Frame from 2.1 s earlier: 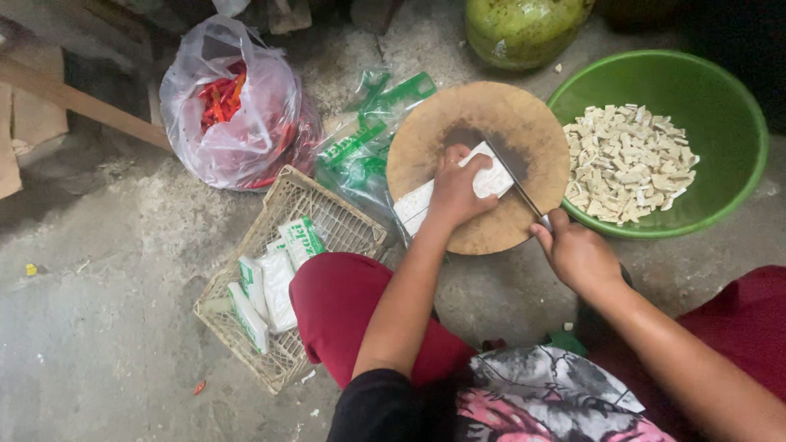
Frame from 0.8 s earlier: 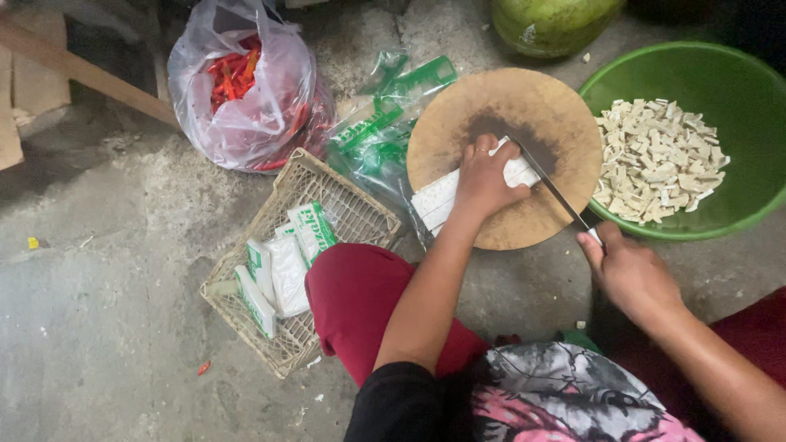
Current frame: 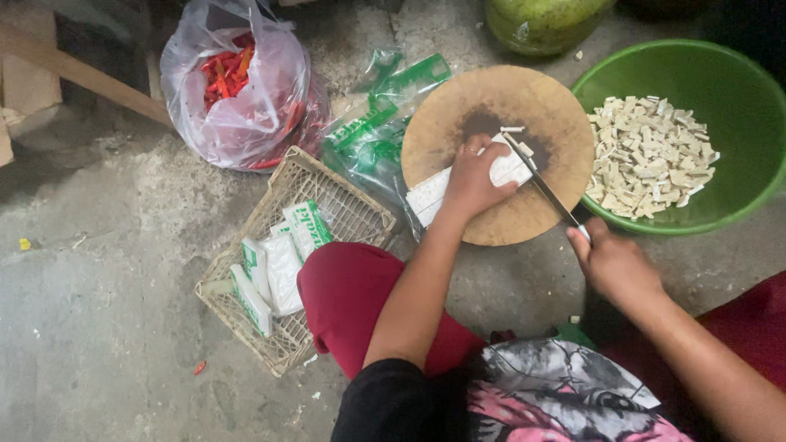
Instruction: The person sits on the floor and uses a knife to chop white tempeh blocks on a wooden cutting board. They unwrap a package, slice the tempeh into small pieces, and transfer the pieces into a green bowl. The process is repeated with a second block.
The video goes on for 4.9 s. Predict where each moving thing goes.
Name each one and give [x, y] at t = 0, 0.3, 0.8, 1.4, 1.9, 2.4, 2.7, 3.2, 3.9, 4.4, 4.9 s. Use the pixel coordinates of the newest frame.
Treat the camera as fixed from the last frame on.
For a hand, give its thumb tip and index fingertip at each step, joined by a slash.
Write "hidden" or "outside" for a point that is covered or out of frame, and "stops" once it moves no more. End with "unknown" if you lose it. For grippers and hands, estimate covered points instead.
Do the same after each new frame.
kitchen knife: [553, 198] [549, 182] [541, 170] [547, 194] [553, 202] [539, 183] [539, 183] [545, 193] [543, 204] [538, 185] [534, 193]
right hand: [570, 233]/[590, 234] [565, 207]/[579, 214] [560, 223]/[576, 199] [571, 239]/[599, 237] [576, 249]/[600, 248] [557, 217]/[579, 218] [557, 223]/[581, 224] [564, 238]/[593, 238] [561, 242]/[588, 244] [556, 221]/[582, 225] [550, 230]/[579, 228]

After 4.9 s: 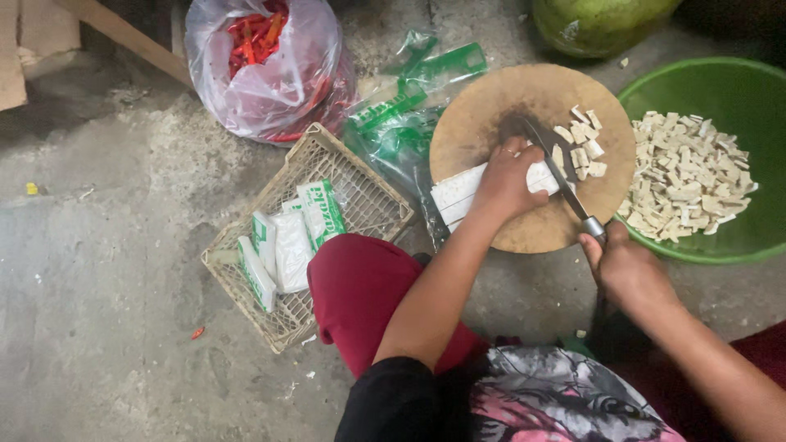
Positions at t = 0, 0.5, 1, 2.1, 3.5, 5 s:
white tempeh block: [494, 189] [496, 187] [496, 186] [498, 184] [494, 186] [504, 173]
left hand: [544, 195]/[542, 153] [544, 193]/[537, 155] [543, 193]/[537, 155] [546, 193]/[540, 156] [544, 192]/[536, 156] [523, 206]/[533, 118]
right hand: [582, 236]/[611, 238] [590, 247]/[617, 253] [585, 231]/[606, 230] [581, 228]/[608, 233] [574, 237]/[602, 245] [591, 249]/[613, 252]

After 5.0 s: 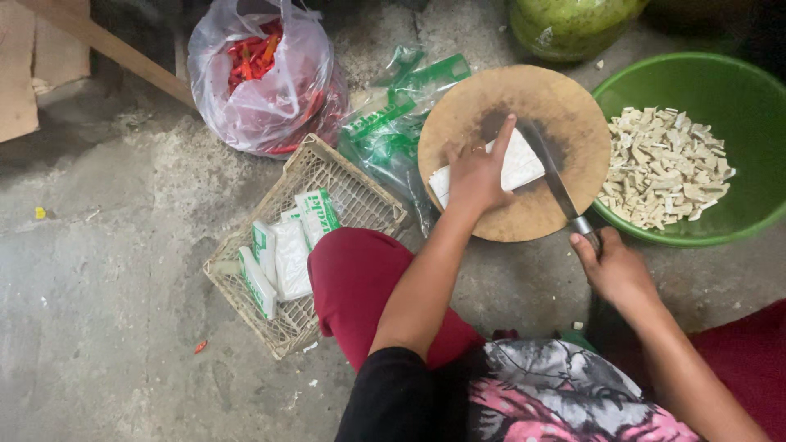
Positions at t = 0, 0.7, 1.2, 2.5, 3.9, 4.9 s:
kitchen knife: [562, 196] [565, 188] [571, 199] [573, 184] [560, 188] [556, 193]
left hand: [507, 201]/[510, 116] [525, 180]/[521, 137] stops
right hand: [576, 238]/[598, 241] [577, 232]/[605, 226] [586, 245]/[617, 248] [584, 223]/[607, 224] [578, 227]/[602, 228] [567, 232]/[595, 233]

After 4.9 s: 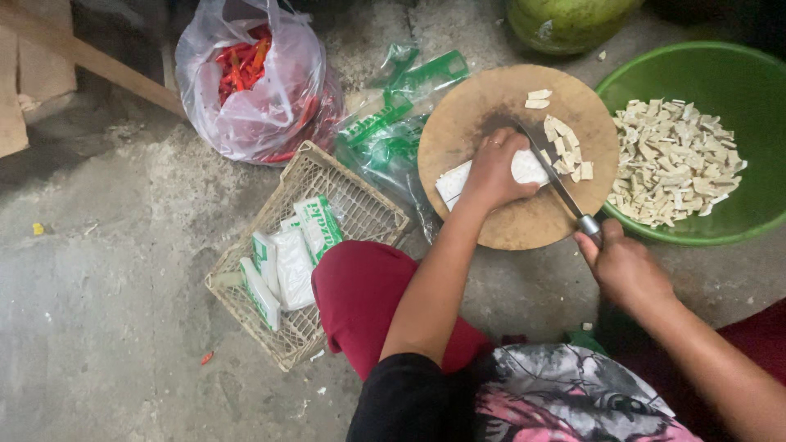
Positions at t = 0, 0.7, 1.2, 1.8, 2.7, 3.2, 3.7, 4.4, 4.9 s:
kitchen knife: [566, 196] [559, 186] [561, 178] [564, 192] [564, 185] [565, 194] [557, 194] [562, 196] [551, 192]
right hand: [579, 237]/[608, 237] [572, 224]/[600, 224] [569, 214]/[595, 218] [581, 236]/[612, 237] [579, 220]/[605, 223] [579, 237]/[610, 238] [572, 234]/[600, 232] [580, 238]/[608, 242] [561, 229]/[591, 228]

